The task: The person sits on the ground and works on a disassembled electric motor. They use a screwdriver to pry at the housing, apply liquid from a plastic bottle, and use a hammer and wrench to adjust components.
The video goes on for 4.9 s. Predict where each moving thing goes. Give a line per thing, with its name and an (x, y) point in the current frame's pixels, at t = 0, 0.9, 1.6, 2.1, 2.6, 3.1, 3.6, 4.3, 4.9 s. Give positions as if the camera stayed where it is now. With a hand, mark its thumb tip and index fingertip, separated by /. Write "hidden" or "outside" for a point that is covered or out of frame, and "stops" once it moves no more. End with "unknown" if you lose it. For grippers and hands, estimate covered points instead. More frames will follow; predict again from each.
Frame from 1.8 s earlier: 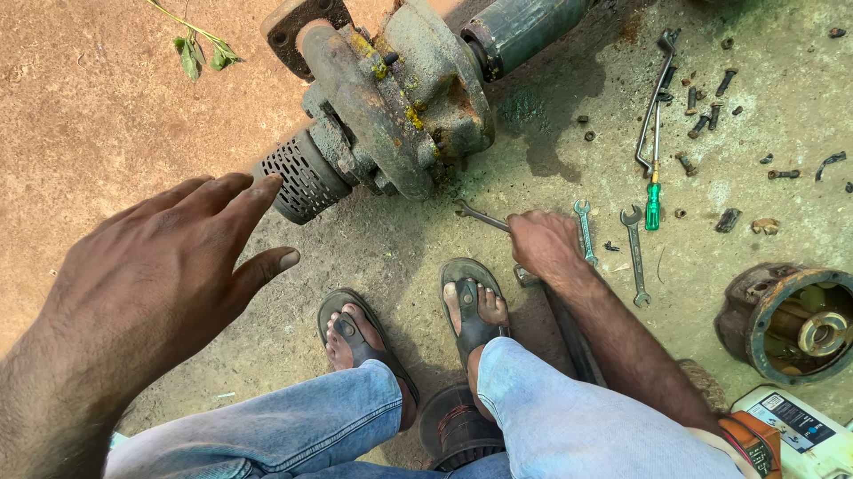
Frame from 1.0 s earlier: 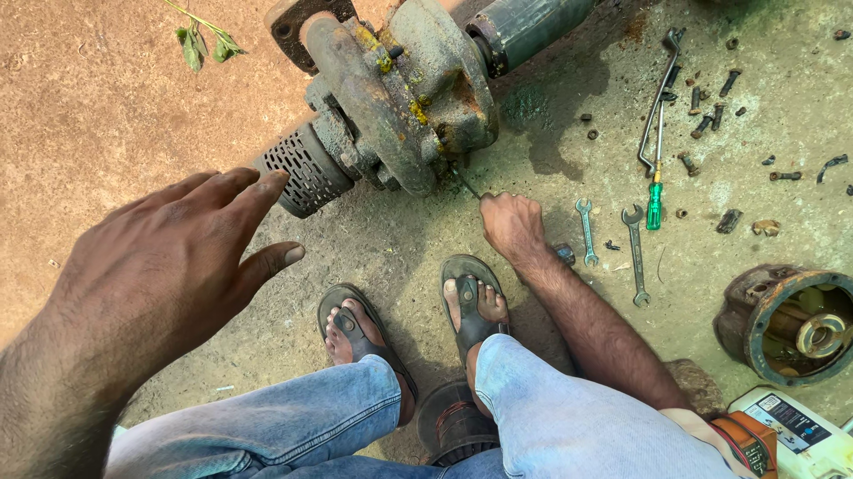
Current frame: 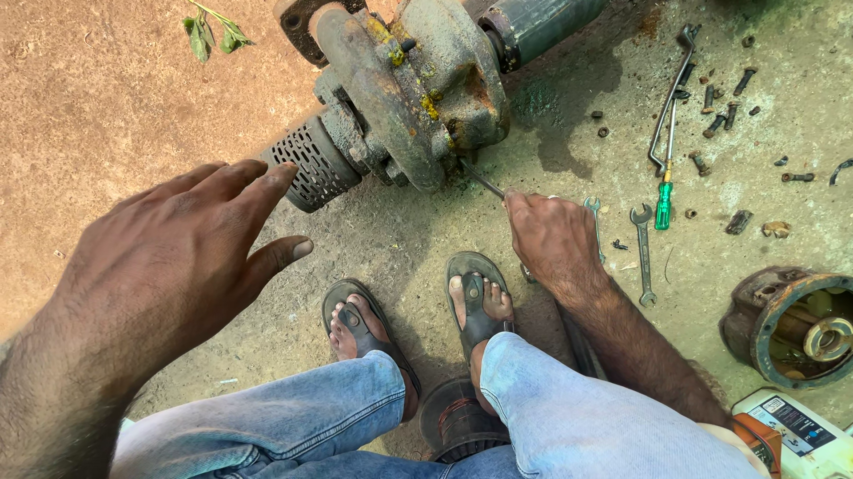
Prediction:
dark open-ended wrench: (489, 185) (496, 191) (487, 190) (484, 192) (476, 186) (497, 201) (479, 190) (490, 185) (498, 184)
left hand: (290, 255)/(268, 178) (295, 257)/(268, 179) (290, 256)/(263, 185) (294, 258)/(268, 185) (293, 256)/(265, 184) (290, 262)/(269, 186) (284, 261)/(261, 192) (279, 264)/(258, 188) (326, 228)/(306, 151)
right hand: (521, 205)/(521, 199) (528, 204)/(535, 209) (517, 212)/(525, 216) (513, 214)/(522, 216) (497, 205)/(502, 216) (526, 219)/(533, 223) (504, 206)/(508, 219) (515, 205)/(528, 219) (551, 213)/(554, 215)

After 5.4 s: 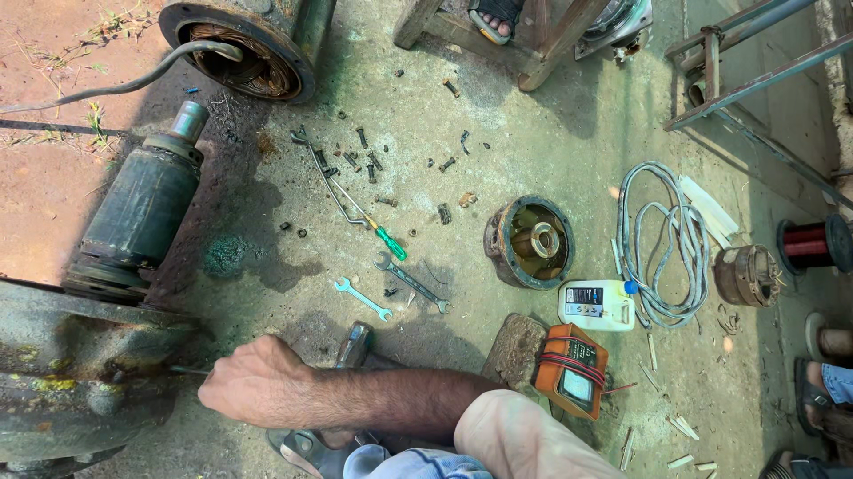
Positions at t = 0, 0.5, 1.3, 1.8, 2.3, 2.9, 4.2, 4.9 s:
dark open-ended wrench: (193, 371) (205, 374) (221, 377) (248, 361) (204, 380) (224, 376) (279, 326) (279, 326)
right hand: (241, 401)/(242, 396) (261, 371)/(261, 370) (254, 380)/(260, 383) (279, 358)/(290, 359) (229, 383)/(246, 377) (253, 374)/(261, 375) (183, 366)/(196, 363) (162, 356)/(164, 351)

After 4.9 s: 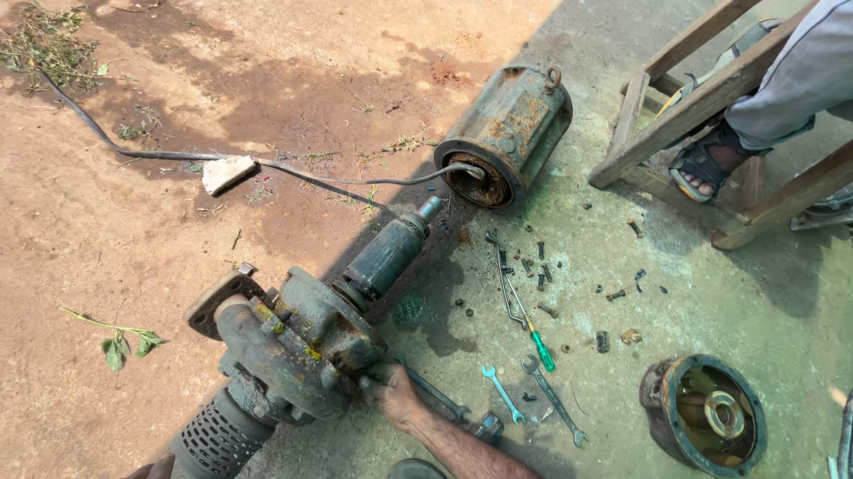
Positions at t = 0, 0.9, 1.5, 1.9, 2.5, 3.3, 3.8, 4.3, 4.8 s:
left hand: (186, 458)/(174, 442) outside/(187, 454) outside/(181, 468) outside outside outside outside stops

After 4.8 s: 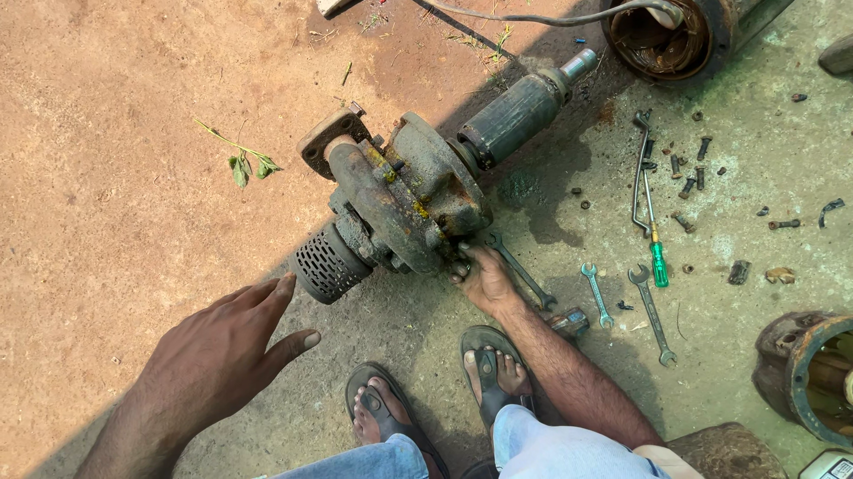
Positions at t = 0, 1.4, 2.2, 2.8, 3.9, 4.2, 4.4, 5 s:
dark open-ended wrench: (522, 271) (528, 260) (542, 261) stops
left hand: (310, 340)/(287, 285) (300, 335)/(267, 282) (300, 339)/(266, 289) (300, 340)/(267, 289) (293, 335)/(258, 286) stops
right hand: (466, 248)/(468, 253) (525, 265)/(521, 260) (525, 266)/(525, 223) (538, 258)/(520, 229) (527, 259)/(519, 231) (534, 265)/(505, 237) (536, 273)/(516, 243) (518, 245)/(548, 191)

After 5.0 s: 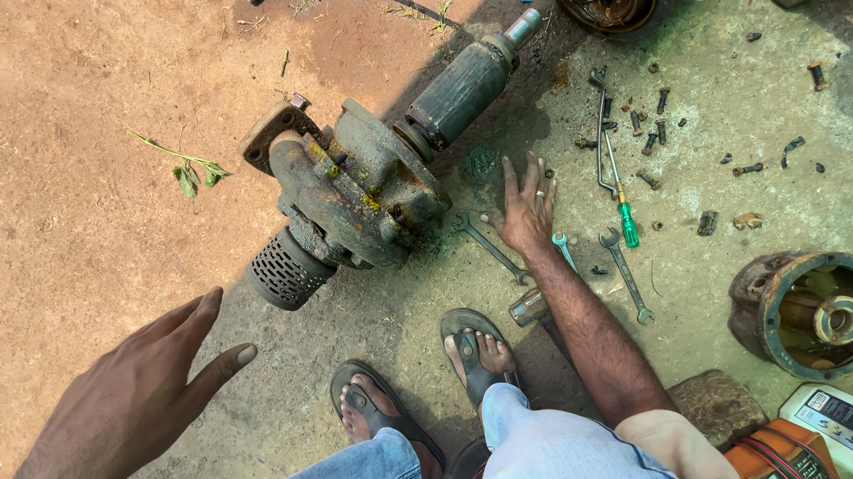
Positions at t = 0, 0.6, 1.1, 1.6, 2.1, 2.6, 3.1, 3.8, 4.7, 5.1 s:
dark open-ended wrench: (490, 249) (478, 247) (512, 228) (566, 209) (554, 209) stops
rusty pump housing with rotor and strainer: (359, 190) (359, 190) (359, 190) (359, 190) (359, 190) (314, 187) (322, 188) (394, 273) (429, 278) (407, 253)
left hand: (241, 355)/(200, 310) (244, 355)/(208, 307) (237, 346)/(199, 302) (222, 312)/(186, 285) (228, 175)/(203, 170) (251, 126)/(235, 121) (253, 145)/(236, 118) (345, 238)/(314, 204) (319, 341)/(334, 329) (290, 327)/(314, 313)
right hand: (485, 218)/(507, 159) (496, 261)/(503, 225) (517, 250)/(525, 231) (557, 230)/(569, 205) (505, 161)/(509, 129) (517, 197)/(524, 174) (515, 200)/(521, 178) (433, 203)/(430, 168) (342, 222)/(345, 188) (368, 196)/(348, 143)

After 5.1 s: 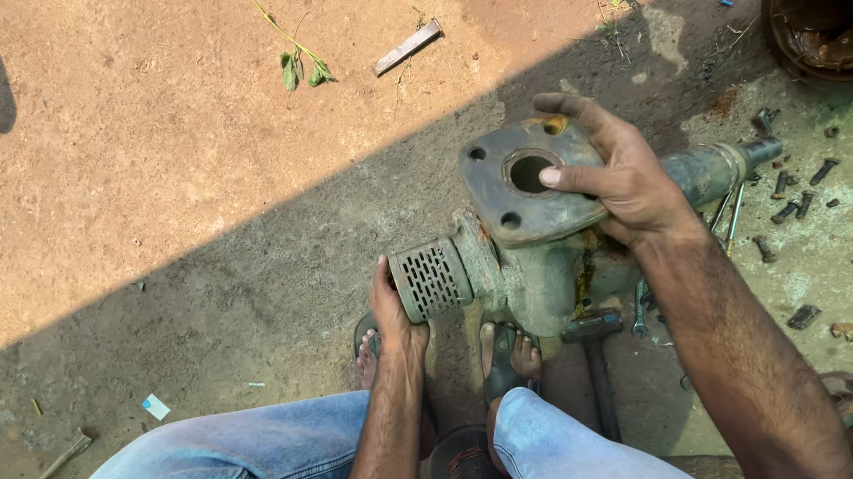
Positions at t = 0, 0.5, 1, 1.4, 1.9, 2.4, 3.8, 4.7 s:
rusty pump housing with rotor and strainer: (553, 246) (556, 219) (542, 211) (532, 212) (435, 87) (430, 99) (481, 290) (476, 279)
left hand: (380, 262)/(401, 256) (384, 174)/(399, 185) (377, 206)/(396, 203) (358, 176)/(387, 172) (289, 55)/(316, 67) outside/(434, 34) (483, 291)/(467, 308) (478, 361)/(466, 338)
right hand: (556, 177)/(546, 110) (624, 145)/(648, 59) (620, 178)/(601, 95) (600, 192)/(630, 125) (443, 68)/outside (444, 118)/(469, 22) (788, 446)/(794, 415) (728, 399)/(730, 373)

